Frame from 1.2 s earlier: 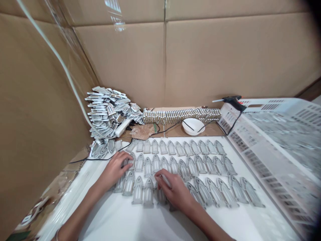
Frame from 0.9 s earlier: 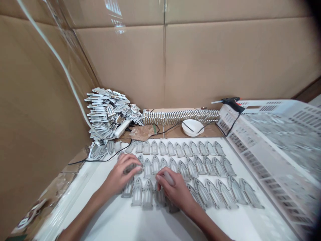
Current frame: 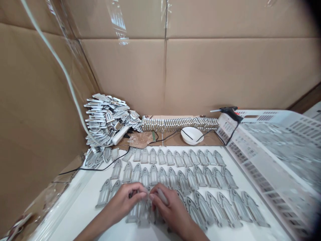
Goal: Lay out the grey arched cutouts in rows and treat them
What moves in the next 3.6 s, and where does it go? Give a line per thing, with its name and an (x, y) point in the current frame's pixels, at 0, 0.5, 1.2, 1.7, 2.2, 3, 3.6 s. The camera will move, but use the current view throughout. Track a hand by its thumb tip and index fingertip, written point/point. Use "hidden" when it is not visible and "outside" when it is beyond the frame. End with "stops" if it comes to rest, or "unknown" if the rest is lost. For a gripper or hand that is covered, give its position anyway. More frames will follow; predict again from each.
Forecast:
small translucent glue bottle: (162, 195) (166, 193) (167, 192) (168, 192) (169, 192) (168, 192) (165, 193)
left hand: (147, 192)/(147, 199) (134, 172)/(137, 167) (134, 172)/(137, 169) (135, 172)/(138, 169) (136, 174)/(139, 169) (137, 175)/(138, 170) (160, 204)/(156, 194)
right hand: (151, 196)/(151, 201) (154, 191)/(156, 200) (155, 190)/(157, 198) (156, 188)/(158, 199) (156, 188)/(158, 198) (156, 188)/(158, 198) (154, 191)/(154, 202)

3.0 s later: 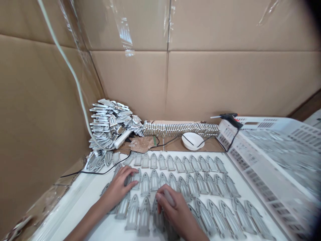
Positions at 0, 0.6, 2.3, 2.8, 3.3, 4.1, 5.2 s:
small translucent glue bottle: (169, 197) (165, 198) (173, 202) (174, 192) (174, 189) (173, 191) (173, 191)
left hand: (137, 180)/(139, 175) (160, 210)/(156, 199) unknown
right hand: (156, 193)/(158, 204) (154, 196)/(154, 207) (168, 188)/(159, 189) (165, 186)/(166, 191) (165, 185)/(163, 188) (166, 188)/(164, 195) (165, 186)/(165, 190)

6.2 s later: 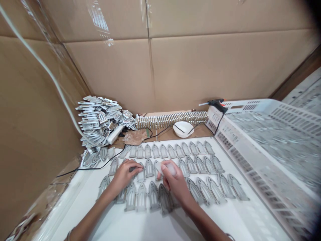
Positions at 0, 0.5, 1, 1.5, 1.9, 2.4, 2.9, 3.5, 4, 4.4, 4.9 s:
small translucent glue bottle: (170, 169) (169, 170) (165, 173) (166, 172) (170, 169) (176, 164) (179, 164) (176, 166) (177, 165) (182, 162) (187, 161)
left hand: (143, 169)/(143, 169) (144, 169)/(145, 165) (151, 176)/(150, 175) (152, 181)/(153, 177) (145, 167)/(147, 165) (150, 165)/(149, 164) (151, 165)/(150, 164) (165, 165)/(163, 164) (164, 173)/(158, 174) (164, 173)/(164, 166) (160, 167)/(159, 168)
right hand: (162, 164)/(162, 168) (160, 166)/(161, 170) (157, 170)/(157, 177) (158, 169)/(157, 176) (161, 164)/(162, 171) (167, 160)/(168, 166) (170, 159)/(170, 164) (167, 163)/(166, 169) (168, 161)/(168, 168) (174, 156)/(174, 162) (178, 154)/(178, 160)

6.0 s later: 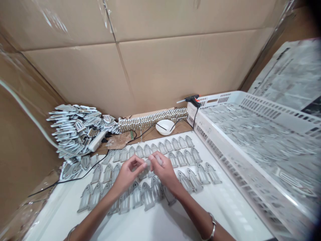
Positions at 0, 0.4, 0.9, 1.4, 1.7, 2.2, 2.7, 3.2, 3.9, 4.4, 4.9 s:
small translucent glue bottle: (159, 160) (157, 160) (162, 157) (168, 154) (169, 153) (170, 153) (166, 154) (179, 146) (178, 147) (168, 151) (167, 157)
left hand: (147, 164)/(143, 167) (150, 171)/(145, 174) (154, 174)/(154, 180) (150, 166)/(149, 165) (150, 165)/(150, 163) (151, 167)/(152, 165) (152, 155)/(150, 155) (159, 163)/(159, 164) (159, 167)/(159, 163) (163, 153)/(161, 153) (154, 145)/(151, 146)
right hand: (151, 156)/(152, 166) (150, 157)/(151, 166) (155, 152)/(153, 157) (160, 148)/(159, 152) (161, 147)/(160, 151) (162, 146)/(160, 151) (157, 149)/(157, 154) (172, 139)/(170, 143) (170, 140)/(168, 144) (160, 147)/(162, 150) (165, 147)/(163, 146)

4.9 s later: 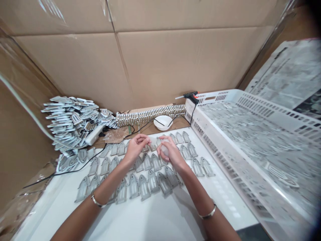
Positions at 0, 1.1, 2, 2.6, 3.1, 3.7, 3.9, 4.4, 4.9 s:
small translucent glue bottle: (165, 150) (171, 143) (170, 143) (184, 138) (187, 140) (190, 139) (190, 139) (183, 142) (182, 145)
left hand: (152, 139)/(149, 140) (155, 140)/(158, 136) (162, 146)/(157, 148) (161, 143)/(156, 141) (172, 151)/(168, 151) (174, 152)/(171, 152) (174, 152)/(171, 153) (177, 139)/(176, 136) (180, 141)/(177, 141)
right hand: (162, 141)/(160, 139) (162, 141)/(162, 147) (161, 141)/(159, 143) (176, 134)/(174, 140) (180, 135)/(181, 144) (182, 134)/(183, 143) (183, 134)/(183, 143) (175, 142)/(177, 150) (176, 146)/(172, 148)

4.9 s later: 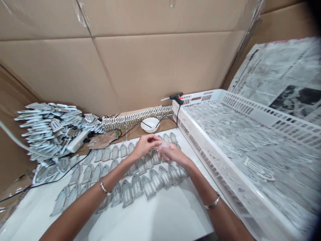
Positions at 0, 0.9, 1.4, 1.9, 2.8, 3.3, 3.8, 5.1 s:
small translucent glue bottle: (165, 146) (176, 138) (177, 138) (177, 138) (174, 140) (180, 136) (182, 136) (174, 141)
left hand: (163, 143)/(161, 142) (161, 143)/(158, 143) (167, 152)/(165, 152) (167, 151)/(166, 153) (165, 143)/(161, 142) (173, 148)/(173, 150) (175, 151)/(175, 151) (170, 137)/(169, 138)
right hand: (158, 148)/(155, 150) (169, 136)/(166, 136) (171, 135)/(167, 136) (170, 135)/(167, 136) (167, 137)/(163, 140) (173, 133)/(169, 135) (175, 132)/(170, 134) (167, 141)/(166, 147)

